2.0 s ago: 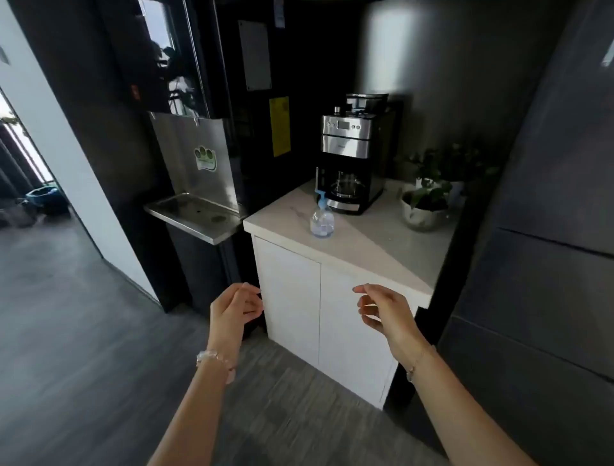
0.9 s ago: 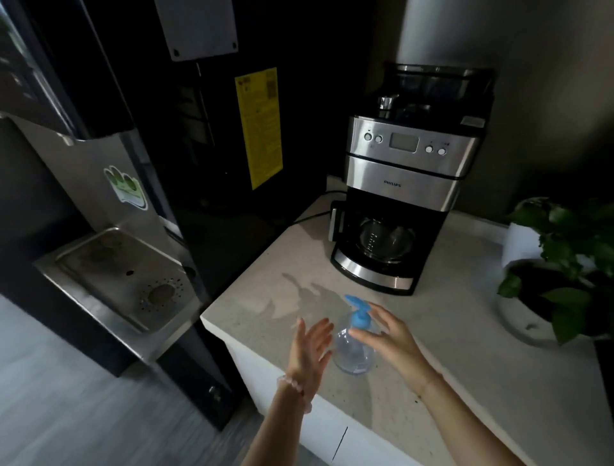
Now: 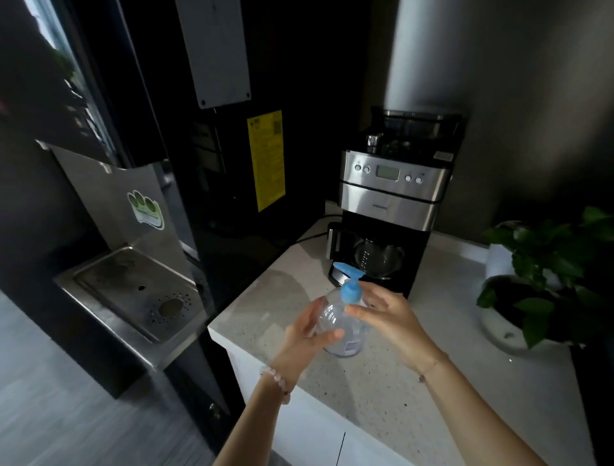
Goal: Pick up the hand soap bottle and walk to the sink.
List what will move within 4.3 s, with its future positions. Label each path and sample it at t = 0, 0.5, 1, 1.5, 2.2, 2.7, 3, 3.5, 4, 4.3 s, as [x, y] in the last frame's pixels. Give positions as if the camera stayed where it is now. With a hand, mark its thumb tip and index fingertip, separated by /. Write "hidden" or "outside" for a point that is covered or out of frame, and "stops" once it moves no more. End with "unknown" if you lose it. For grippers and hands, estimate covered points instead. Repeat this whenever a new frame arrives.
clear hand soap bottle with blue pump: [342, 323] [179, 456] outside outside outside outside outside outside outside outside
left hand: [346, 333]/[329, 298] outside/[161, 429] outside outside outside outside outside outside outside outside/[8, 122]
right hand: [345, 310]/[348, 285] outside/[176, 387] outside outside outside outside outside outside outside outside/[1, 114]

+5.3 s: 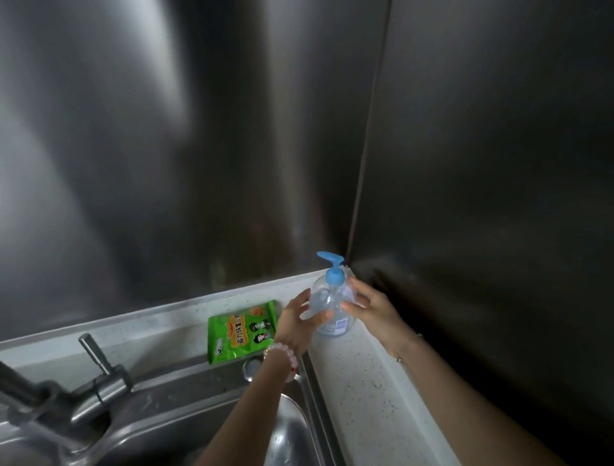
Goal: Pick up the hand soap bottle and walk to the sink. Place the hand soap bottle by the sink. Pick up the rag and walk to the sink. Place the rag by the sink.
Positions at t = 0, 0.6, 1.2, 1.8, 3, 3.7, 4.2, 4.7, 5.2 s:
green rag with black trim: hidden hidden hidden hidden hidden outside outside [312, 415] [258, 345]
left hand: [331, 312]/[327, 293] [329, 307]/[315, 289] [215, 396]/[221, 404] unknown
right hand: [338, 301]/[344, 275] [339, 296]/[343, 278] [318, 380]/[315, 382] unknown

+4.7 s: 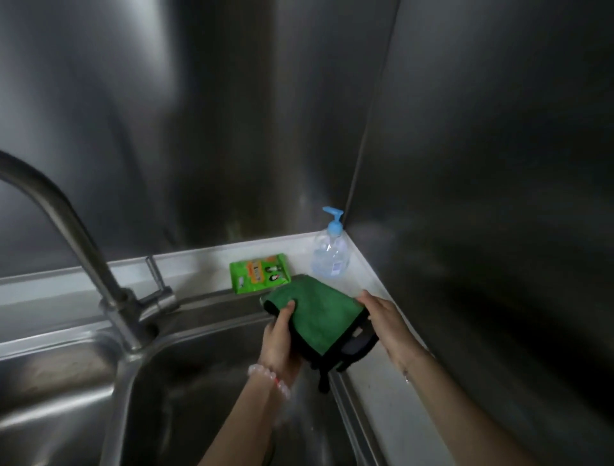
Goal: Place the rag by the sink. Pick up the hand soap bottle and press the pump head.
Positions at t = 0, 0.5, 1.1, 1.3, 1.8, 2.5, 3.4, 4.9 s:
clear hand soap bottle with blue pump: [331, 253] [330, 251] [320, 268] [318, 275] [339, 255] [332, 255] [332, 255] [333, 249]
green rag with black trim: [319, 321] [275, 273] [294, 248] [301, 250] [293, 274] [309, 310] [357, 340] [366, 345]
left hand: [297, 303]/[308, 304] [266, 265]/[272, 260] [294, 239]/[306, 246] [300, 239]/[319, 251] [278, 259]/[292, 260] [288, 291]/[302, 293] [340, 330]/[325, 325] [346, 255]/[321, 239]
right hand: [356, 294]/[343, 302] [317, 258]/[330, 234] [312, 277]/[320, 242] [312, 283]/[317, 246] [326, 260]/[339, 238] [323, 263]/[349, 241] [372, 329]/[381, 314] [336, 218]/[332, 210]

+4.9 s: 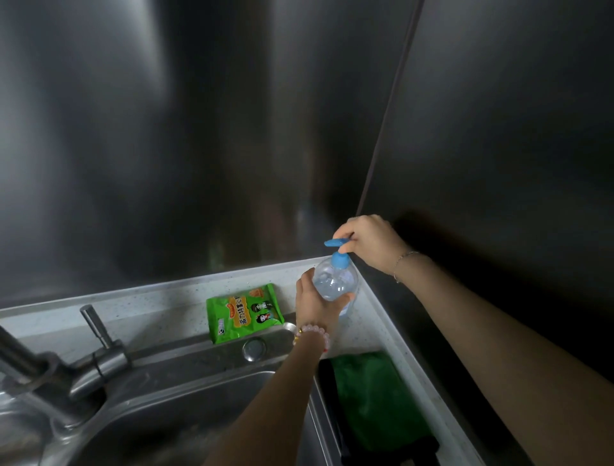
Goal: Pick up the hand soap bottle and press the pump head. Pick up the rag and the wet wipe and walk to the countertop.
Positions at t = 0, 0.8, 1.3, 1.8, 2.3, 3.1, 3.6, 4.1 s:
green rag with black trim: [378, 407] [378, 407] [378, 407] [378, 407] [373, 416] [244, 401] [133, 452] [132, 452]
left hand: [351, 292]/[320, 269] [352, 292]/[320, 268] [353, 294]/[314, 266] [322, 313]/[314, 316] [353, 371]/[338, 364] [205, 394]/[223, 393] [80, 461]/[117, 437] [80, 452]/[113, 438]
right hand: [340, 246]/[335, 234] [350, 242]/[335, 239] [347, 247]/[333, 232] [370, 339]/[364, 343] [408, 434]/[417, 435] [260, 371]/[263, 364] [242, 295]/[266, 294] [252, 307]/[271, 311]

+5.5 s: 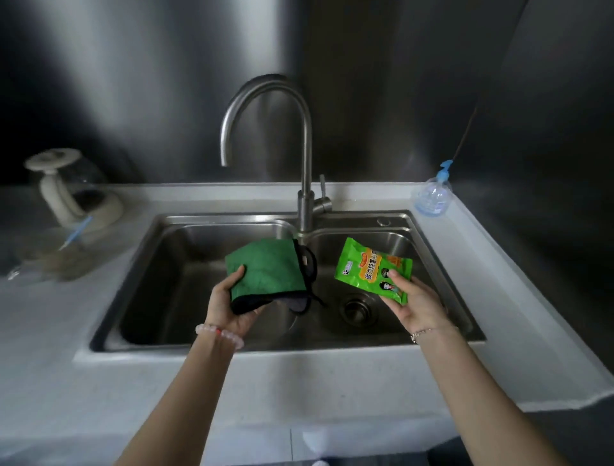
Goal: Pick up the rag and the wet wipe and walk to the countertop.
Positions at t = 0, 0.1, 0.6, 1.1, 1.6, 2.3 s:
green rag with black trim: [270, 275] [238, 295] outside outside outside outside
green wet wipe pack: [373, 271] [357, 282] [149, 311] [7, 315] [32, 309] [39, 308]
left hand: [252, 268]/[266, 265] [220, 289]/[235, 284] outside outside outside outside
right hand: [385, 273]/[387, 270] [371, 283]/[372, 279] [154, 312]/[156, 307] [3, 314]/[6, 309] [21, 308]/[28, 304] [43, 309]/[40, 307]

